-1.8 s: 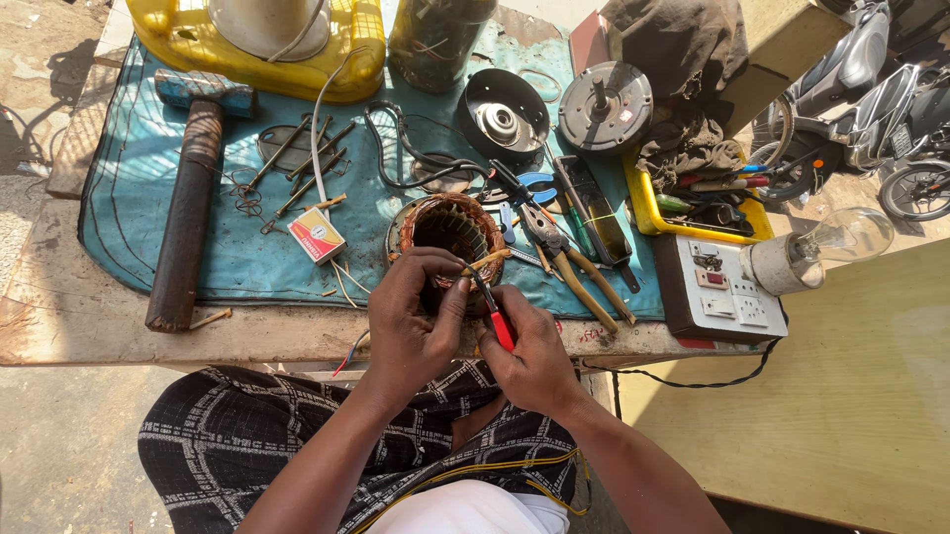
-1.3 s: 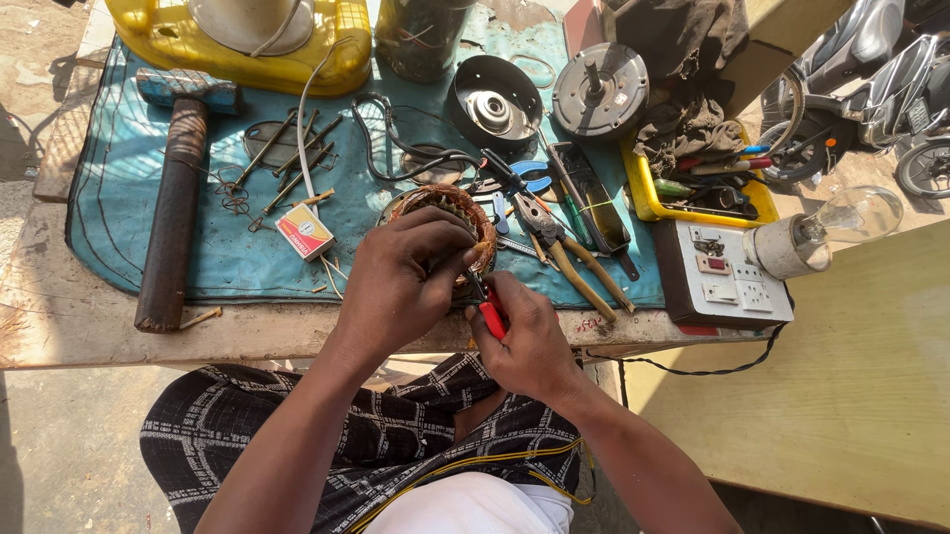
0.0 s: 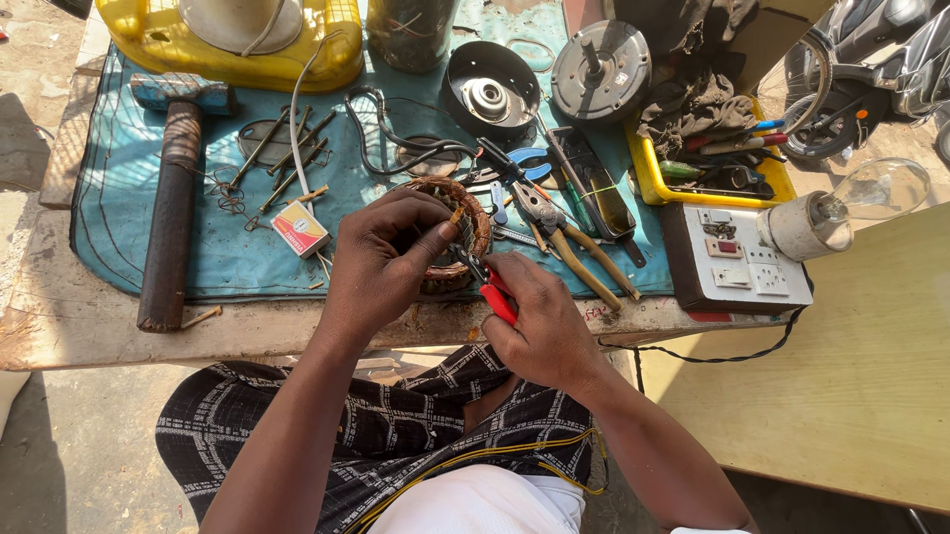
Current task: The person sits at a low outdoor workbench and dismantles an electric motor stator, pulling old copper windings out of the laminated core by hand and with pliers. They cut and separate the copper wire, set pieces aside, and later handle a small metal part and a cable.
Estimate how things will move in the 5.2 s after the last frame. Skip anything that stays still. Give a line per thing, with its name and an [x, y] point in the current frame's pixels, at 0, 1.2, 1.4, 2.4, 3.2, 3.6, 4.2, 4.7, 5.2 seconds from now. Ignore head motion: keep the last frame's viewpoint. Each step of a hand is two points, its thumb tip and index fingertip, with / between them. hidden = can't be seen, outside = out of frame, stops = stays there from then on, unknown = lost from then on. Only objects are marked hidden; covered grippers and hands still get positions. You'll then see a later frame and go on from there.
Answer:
red-handled wire cutters: [488, 288] [529, 235] [537, 228] [556, 229] stops
short tan wire sleeve piece: [456, 220] [528, 278] hidden hidden hidden [525, 238] stops
left hand: [450, 232]/[452, 224] [511, 303]/[519, 280] [502, 283]/[514, 255] [424, 291]/[434, 254] [433, 293]/[443, 263] [434, 287]/[443, 264] [439, 277]/[437, 264] [387, 323]/[367, 302] [392, 280]/[385, 256]
right hand: [495, 314]/[486, 260] [524, 247]/[552, 194] [564, 241]/[578, 202] [451, 266]/[446, 249] [462, 268]/[459, 250] [538, 216]/[534, 210] [561, 264]/[560, 251] [489, 291]/[497, 255] [456, 292]/[458, 274]

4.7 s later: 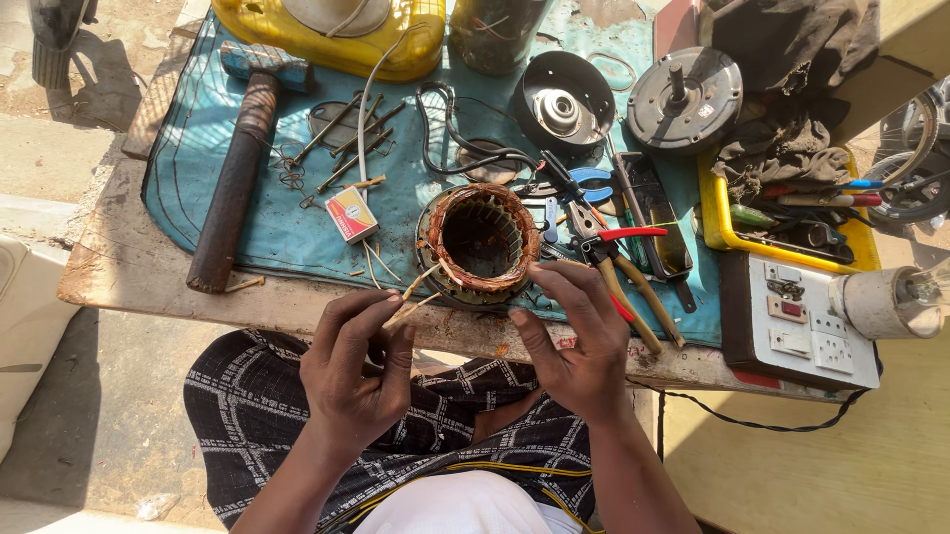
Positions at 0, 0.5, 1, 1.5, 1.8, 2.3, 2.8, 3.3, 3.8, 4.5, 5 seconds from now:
left hand: [411, 322]/[396, 298] [424, 280]/[421, 255] [443, 257]/[437, 241] [405, 270]/[418, 247] [404, 256]/[422, 238] [402, 255]/[419, 240] [401, 254]/[405, 231] [337, 361]/[311, 357] [312, 372]/[289, 368] [329, 405]/[312, 400] [382, 431]/[374, 417]
right hand: [519, 311]/[535, 275] [486, 305]/[491, 287] [495, 296]/[498, 284] [496, 294]/[501, 285] [496, 295]/[498, 289] [505, 304]/[509, 300] [553, 335]/[557, 323] [568, 390]/[571, 382] [567, 399]/[572, 394] [525, 481]/[521, 461] outside

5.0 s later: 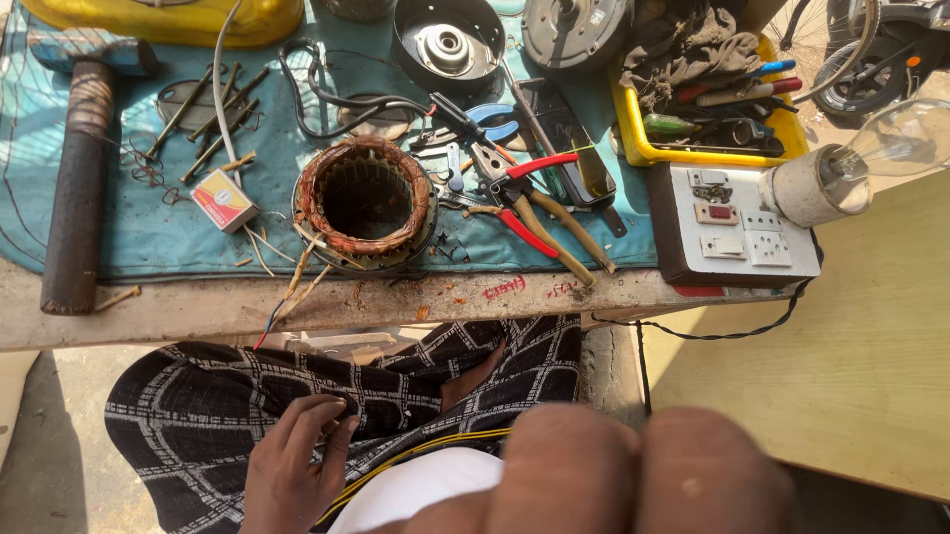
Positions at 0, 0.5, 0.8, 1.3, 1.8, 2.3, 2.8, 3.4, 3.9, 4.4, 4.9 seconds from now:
black cable: [327, 101] [327, 101] [327, 101] [327, 101] [327, 101] [327, 101] [327, 101] [327, 101] [327, 101] [338, 100] outside
left hand: [349, 416]/[338, 404] [383, 401]/[375, 388] [405, 374]/[397, 347] [417, 330]/[416, 292] [420, 338]/[422, 315] [421, 330]/[406, 314] [272, 420]/[247, 390] [254, 386]/[242, 369] [371, 358]/[368, 327] [376, 354]/[363, 332] [390, 341]/[374, 319]
right hand: [419, 506]/[415, 501] [422, 445]/[423, 434] [443, 363]/[443, 351] [378, 349]/[383, 331] [387, 345]/[393, 333] [387, 335]/[403, 334] [391, 334]/[414, 331] [385, 337]/[405, 331] [413, 403]/[421, 383] [445, 120]/[445, 98] outside

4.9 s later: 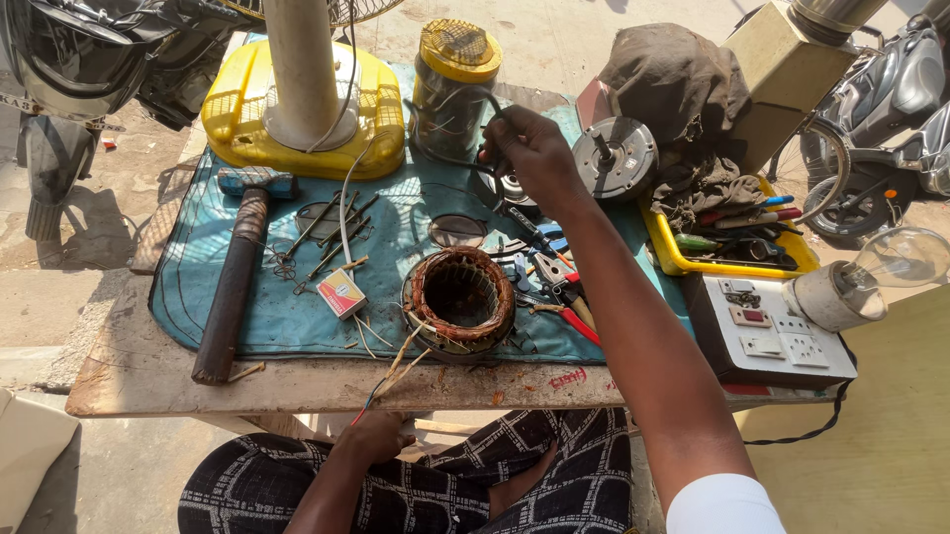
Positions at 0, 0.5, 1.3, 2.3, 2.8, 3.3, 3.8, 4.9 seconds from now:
black cable: [478, 133] [660, 81] [584, 398] [538, 447] [555, 460] [534, 452] [512, 470] [498, 414]
left hand: [435, 437]/[417, 415] [428, 444]/[418, 420] [495, 480]/[509, 502] [404, 417]/[400, 387] [540, 454]/[539, 466] [526, 446]/[528, 464] [525, 466]/[503, 477] [501, 428]/[503, 404]
right hand: [484, 117]/[476, 135] [730, 104]/[704, 108] [682, 519]/[671, 499] [634, 507]/[653, 497] [558, 463]/[555, 444] [528, 438]/[531, 432] [555, 433]/[532, 451] [491, 279]/[508, 256]

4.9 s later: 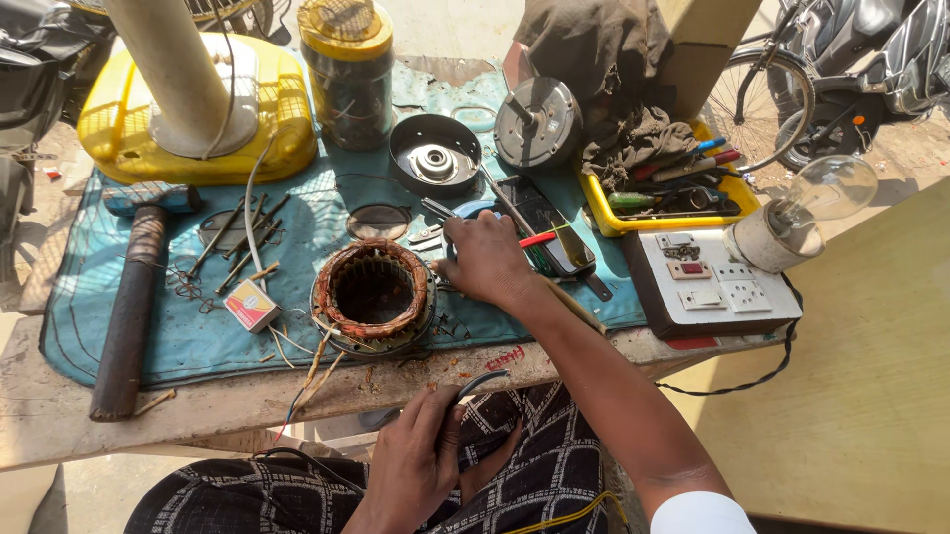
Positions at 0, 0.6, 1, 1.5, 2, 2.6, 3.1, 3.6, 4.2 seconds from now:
black cable: [453, 400] [466, 389] [375, 433] [297, 500] [293, 491] [294, 487] stops
small blue-handled blade: [450, 248] [515, 196] [527, 336] [567, 346] [500, 365] [492, 367] [483, 369] hidden hidden
left hand: [458, 413]/[458, 389] [471, 401]/[473, 366] [472, 394]/[477, 378] [475, 383]/[478, 378] [476, 382]/[471, 376] [478, 385]/[466, 382] [477, 391]/[467, 385] [474, 388]/[469, 378] [469, 387]/[461, 383]
right hand: [440, 263]/[455, 237] [523, 216]/[520, 181] [530, 337]/[519, 314] [554, 348]/[553, 339] [503, 368]/[496, 357] [497, 373]/[492, 364] [513, 381]/[498, 374] [526, 385]/[507, 372] [532, 391]/[519, 377]

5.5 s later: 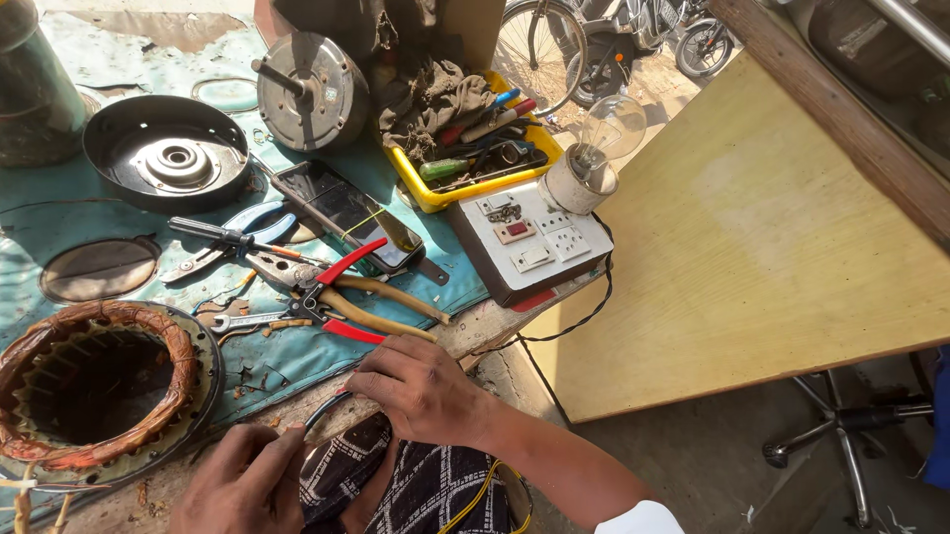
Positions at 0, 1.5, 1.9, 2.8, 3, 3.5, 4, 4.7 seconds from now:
black cable: [319, 414] [326, 412] [332, 410] outside outside outside stops
right hand: [374, 394]/[353, 385] [381, 391]/[360, 387] [380, 390]/[368, 381] [356, 411]/[337, 403] [355, 411]/[334, 406] [362, 419]/[333, 417] [360, 435]/[336, 425] [378, 413]/[352, 408]

